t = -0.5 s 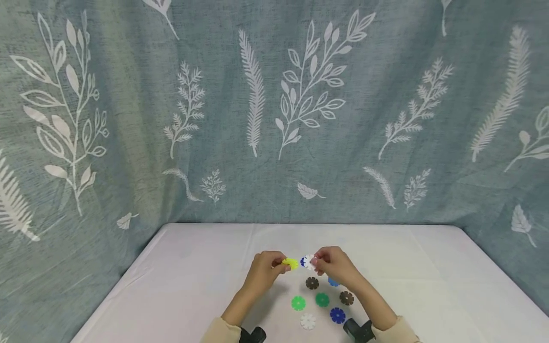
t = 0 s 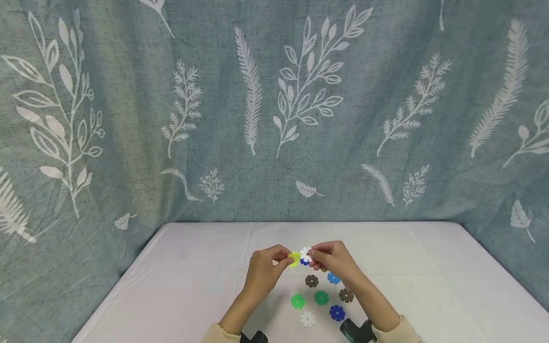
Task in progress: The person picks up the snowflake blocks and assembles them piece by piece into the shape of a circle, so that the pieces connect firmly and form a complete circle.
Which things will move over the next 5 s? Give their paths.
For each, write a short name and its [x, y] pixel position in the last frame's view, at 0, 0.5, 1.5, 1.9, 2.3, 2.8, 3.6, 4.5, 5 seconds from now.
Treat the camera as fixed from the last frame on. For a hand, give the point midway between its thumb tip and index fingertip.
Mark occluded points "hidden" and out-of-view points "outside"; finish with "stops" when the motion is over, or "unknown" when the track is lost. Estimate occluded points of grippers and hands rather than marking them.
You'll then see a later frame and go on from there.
yellow snowflake block: [294, 257] [297, 261] [289, 291] [286, 283] [284, 287] [287, 286] [291, 290] [280, 296] [275, 294]
white snowflake block: [306, 254] [303, 260] [293, 280] [290, 276] [289, 276] [292, 276] [295, 280] hidden hidden
brown snowflake block: [311, 280] [311, 280] [311, 280] [310, 280] [305, 276] [301, 270] [298, 272] [293, 271] [286, 271]
left hand: [282, 255] [284, 261] [278, 276] [275, 272] [276, 272] [278, 271] [280, 274] [279, 272] [275, 269]
right hand: [297, 250] [294, 255] [287, 270] [298, 281] [294, 271] [292, 266] [290, 267] [283, 266] [287, 296]

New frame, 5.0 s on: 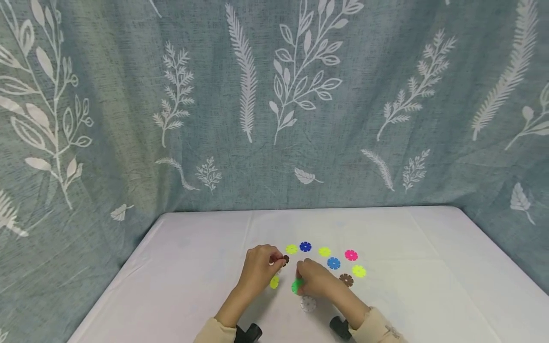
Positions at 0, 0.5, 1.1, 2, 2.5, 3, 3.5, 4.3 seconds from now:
yellow snowflake block: [274, 282] [276, 281] [281, 286] [281, 293] [282, 295] [282, 296] [285, 296] [287, 303]
light green snowflake block: [296, 287] [300, 255] [296, 258] [293, 262] [291, 263] [291, 263] [295, 263] [292, 268]
dark green snowflake block: [320, 284] [320, 284] [320, 284] [320, 284] [319, 282] [308, 260] [302, 258] [296, 262]
left hand: [273, 258] [275, 259] [280, 262] [286, 258] [283, 260] [283, 260] [287, 260] [285, 268]
right hand: [286, 284] [290, 249] [286, 250] [286, 250] [304, 277] [298, 258] [294, 256] [288, 259]

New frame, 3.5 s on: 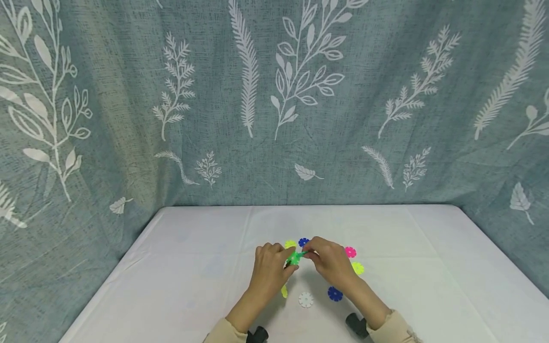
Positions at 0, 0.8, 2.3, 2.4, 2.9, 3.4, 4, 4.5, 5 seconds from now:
yellow snowflake block: [284, 292] [286, 298] [272, 300] [272, 300] [276, 298] [283, 298] [278, 297] [285, 307] [286, 310]
white snowflake block: hidden [286, 287] [269, 290] [270, 290] [275, 286] hidden hidden [283, 297] [277, 304]
brown snowflake block: hidden hidden [273, 279] [273, 279] [278, 277] hidden hidden hidden [278, 292]
light green snowflake block: [294, 259] [291, 264] [276, 269] [276, 268] [281, 266] [289, 266] hidden hidden hidden
dark green snowflake block: [301, 254] [295, 258] [281, 257] [281, 257] [286, 256] [293, 256] [294, 255] [288, 266] [283, 265]
yellow snowflake block: [290, 244] [290, 244] [288, 247] [288, 246] [297, 244] [297, 249] [300, 253] [297, 259] [288, 258]
left hand: [286, 256] [284, 264] [270, 257] [269, 257] [274, 255] [282, 254] [282, 255] [284, 257] [278, 257]
right hand: [293, 252] [287, 255] [283, 245] [282, 246] [289, 247] [289, 251] [293, 252] [290, 257] [294, 243]

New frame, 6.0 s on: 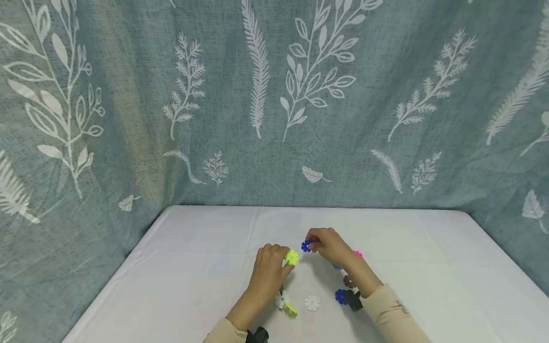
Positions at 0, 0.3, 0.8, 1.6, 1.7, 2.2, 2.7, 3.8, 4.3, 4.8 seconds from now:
yellow snowflake block: [291, 308] [296, 304] [302, 307] [305, 316] [305, 316] [304, 316] [303, 318] [307, 323] stops
white snowflake block: [280, 301] [286, 299] [293, 301] [294, 310] [294, 310] [292, 313] [291, 313] [295, 318] stops
brown snowflake block: [281, 291] [286, 288] [292, 287] [291, 297] [291, 297] [289, 300] [289, 302] [291, 304] stops
light green snowflake block: hidden hidden [294, 278] [292, 287] [292, 287] [288, 289] [287, 291] [292, 295] stops
yellow snowflake block: [292, 257] [296, 255] [298, 256] [293, 263] [292, 263] [287, 266] [286, 267] hidden hidden hidden
dark blue snowflake block: [306, 246] [309, 250] [308, 251] [305, 258] [304, 258] [299, 259] [299, 260] [304, 263] stops
white snowflake block: [312, 303] [312, 303] [312, 303] [312, 303] [312, 303] [310, 304] [316, 293] [309, 261] [311, 265] [308, 261]
left hand: [282, 255] [285, 254] [289, 257] [291, 258] [290, 258] [285, 259] [285, 259] [290, 262] [293, 265] [298, 259]
right hand: [295, 244] [299, 247] [297, 251] [297, 253] [298, 254] [301, 301] [300, 281] [296, 251] stops

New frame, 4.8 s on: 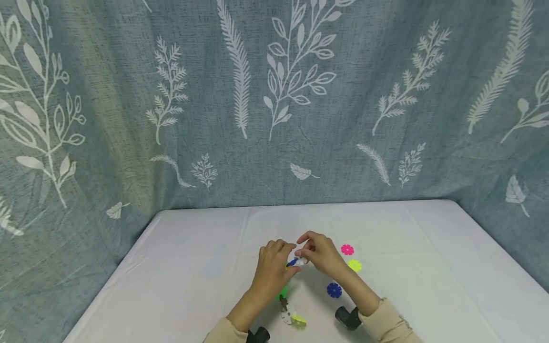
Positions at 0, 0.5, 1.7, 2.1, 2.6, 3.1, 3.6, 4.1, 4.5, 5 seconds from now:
yellow snowflake block: [298, 320] [302, 325] [300, 322] [316, 324] [328, 317] [328, 314] stops
white snowflake block: [287, 316] [289, 324] [288, 320] [302, 326] [317, 322] stops
brown snowflake block: [284, 303] [284, 310] [284, 308] [295, 314] [306, 315] stops
light green snowflake block: [283, 293] [281, 300] [285, 298] [288, 303] [297, 306] stops
dark blue snowflake block: [334, 290] [334, 290] [312, 257] [310, 258] [305, 257] [303, 258] [302, 257] stops
light blue snowflake block: hidden hidden hidden hidden hidden hidden hidden [329, 256] [329, 255] [316, 252]
right hand: [285, 246] [301, 258] [303, 254] [301, 254] [296, 254] [294, 255] [298, 252] [320, 251] [316, 253] [306, 244]

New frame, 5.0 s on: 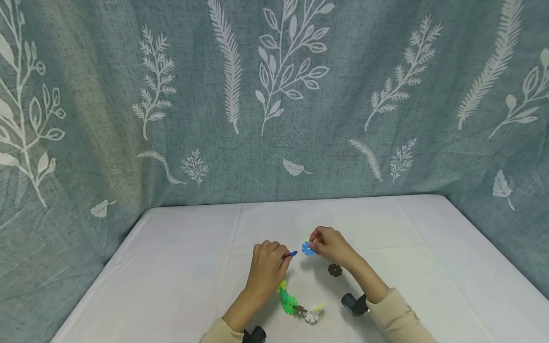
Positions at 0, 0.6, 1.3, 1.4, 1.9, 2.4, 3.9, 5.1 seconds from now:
yellow snowflake block: [318, 308] [320, 306] [322, 306] [322, 306] [324, 310] [322, 305] [330, 306] [339, 305]
white snowflake block: [311, 316] [312, 315] [314, 316] [314, 316] [316, 319] [315, 315] [324, 316] [332, 315]
brown snowflake block: [299, 311] [300, 310] [302, 310] [302, 310] [304, 314] [304, 311] [312, 315] [321, 316]
light green snowflake block: [290, 305] [289, 304] [291, 305] [291, 305] [293, 309] [292, 308] [300, 313] [308, 318]
dark green snowflake block: [284, 295] [284, 295] [285, 296] [285, 296] [287, 299] [285, 299] [291, 304] [299, 308]
yellow snowflake block: [282, 286] [282, 284] [283, 285] [283, 285] [284, 288] [283, 290] [284, 295] [289, 300]
light blue snowflake block: [309, 249] [301, 247] [299, 248] [299, 248] [298, 250] [297, 253] stops
brown snowflake block: [335, 270] [335, 270] [335, 270] [335, 270] [335, 270] [335, 270] [315, 252] [305, 250]
right hand: [299, 241] [291, 241] [289, 242] [289, 243] [288, 245] [287, 246] [305, 248] [295, 247]

